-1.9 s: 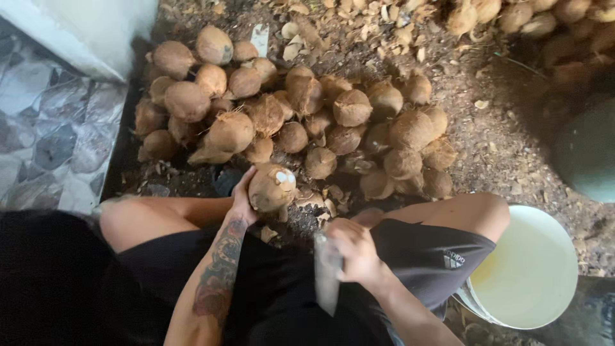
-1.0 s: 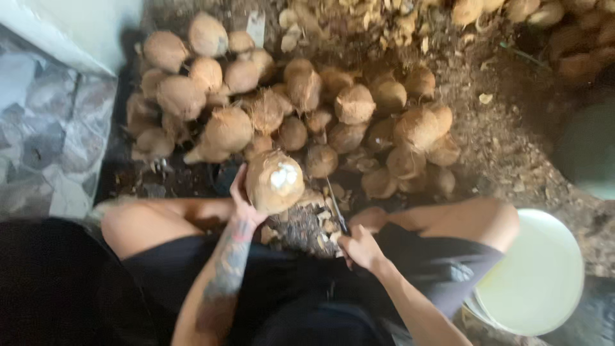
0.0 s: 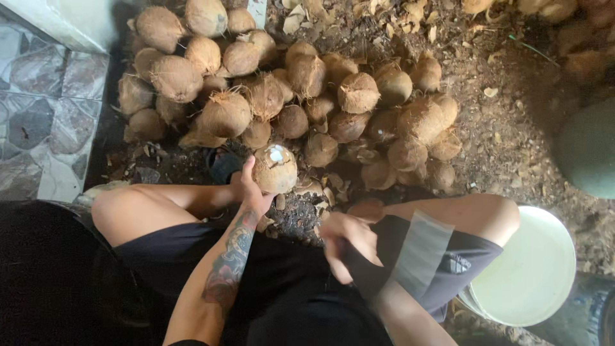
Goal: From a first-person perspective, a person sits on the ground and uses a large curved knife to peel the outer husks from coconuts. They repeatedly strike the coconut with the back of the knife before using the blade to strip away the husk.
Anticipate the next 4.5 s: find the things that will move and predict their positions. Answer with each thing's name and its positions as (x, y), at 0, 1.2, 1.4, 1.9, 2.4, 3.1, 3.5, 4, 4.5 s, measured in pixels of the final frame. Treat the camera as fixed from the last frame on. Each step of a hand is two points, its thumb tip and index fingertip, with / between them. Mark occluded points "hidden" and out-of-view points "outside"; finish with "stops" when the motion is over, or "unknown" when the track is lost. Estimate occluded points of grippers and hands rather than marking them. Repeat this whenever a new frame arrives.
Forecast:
brown coconut with white chipped spots: (275, 169) (276, 172) (278, 177) (275, 172) (273, 168) (277, 170) (281, 164) (283, 182) (277, 173)
large curved knife: (408, 258) (399, 260) (337, 217) (332, 219) (330, 215) (376, 270) (348, 183) (327, 217) (333, 234)
left hand: (251, 151)/(264, 152) (257, 154)/(266, 154) (252, 156)/(266, 158) (251, 156)/(268, 154) (256, 149)/(271, 154) (252, 153)/(266, 151) (242, 150)/(273, 142) (262, 161)/(272, 160) (247, 155)/(259, 153)
right hand: (324, 238)/(329, 240) (327, 232)/(327, 229) (333, 242)/(339, 260) (326, 244)/(333, 262) (329, 241)/(329, 237) (338, 249)/(350, 262) (337, 222)/(341, 237) (321, 241)/(329, 265) (323, 241)/(329, 258)

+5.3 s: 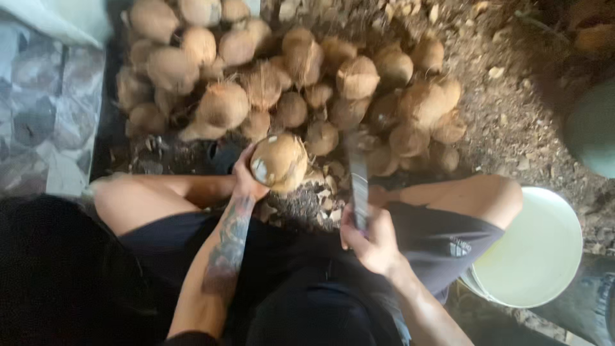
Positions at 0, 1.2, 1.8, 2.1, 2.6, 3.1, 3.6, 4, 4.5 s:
brown coconut with white chipped spots: (279, 161) (279, 173) (281, 176) (281, 168) (286, 173) (284, 174) (285, 169) (285, 164) (275, 174)
large curved knife: (358, 187) (377, 189) (378, 190) (345, 206) (318, 194) (333, 201) (328, 206) (337, 191) (336, 204)
left hand: (254, 147)/(268, 147) (251, 150)/(271, 151) (258, 153)/(275, 155) (254, 152)/(268, 152) (277, 152)/(274, 154) (275, 151)/(276, 149) (281, 176)/(271, 155) (263, 157)/(277, 150) (267, 150)/(270, 148)
right hand: (346, 226)/(344, 240) (348, 238)/(352, 242) (350, 237)/(354, 243) (343, 229)/(349, 240) (332, 229)/(336, 220) (330, 228)/(336, 234) (329, 226)/(332, 239) (328, 260)/(329, 254) (330, 233)/(338, 261)

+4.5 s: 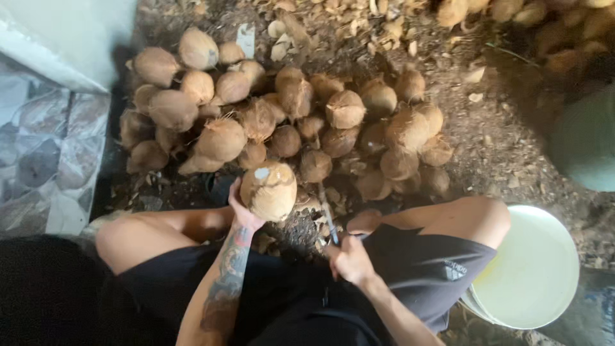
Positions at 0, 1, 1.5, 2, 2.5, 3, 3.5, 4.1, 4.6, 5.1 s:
brown coconut with white chipped spots: (269, 191) (270, 186) (275, 185) (268, 178) (280, 181) (283, 177) (373, 98) (565, 199) (592, 220) outside
large curved knife: (329, 219) (336, 251) (324, 194) (293, 217) (345, 282) (316, 223) (536, 226) outside (544, 295) (538, 306)
left hand: (261, 168)/(264, 165) (247, 171)/(264, 170) (250, 167)/(271, 162) (246, 163)/(267, 162) (261, 163)/(274, 164) (260, 162)/(277, 161) (345, 85)/(360, 77) (584, 200)/(590, 177) (600, 243)/outside outside
right hand: (324, 248)/(332, 276) (329, 249)/(329, 249) (307, 241)/(314, 248) (320, 246)/(320, 238) (327, 248)/(328, 241) (324, 246)/(329, 236) (465, 267)/(457, 272) outside (516, 333)/(510, 345) (510, 335)/(504, 341)

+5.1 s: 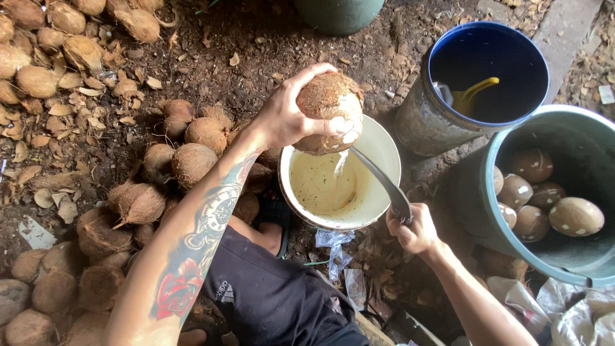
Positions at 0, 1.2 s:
brown coconut with white chipped spots: (328, 112) (338, 134)
large curved knife: (385, 183) (386, 200)
left hand: (342, 132)/(335, 72) (349, 156)/(345, 94)

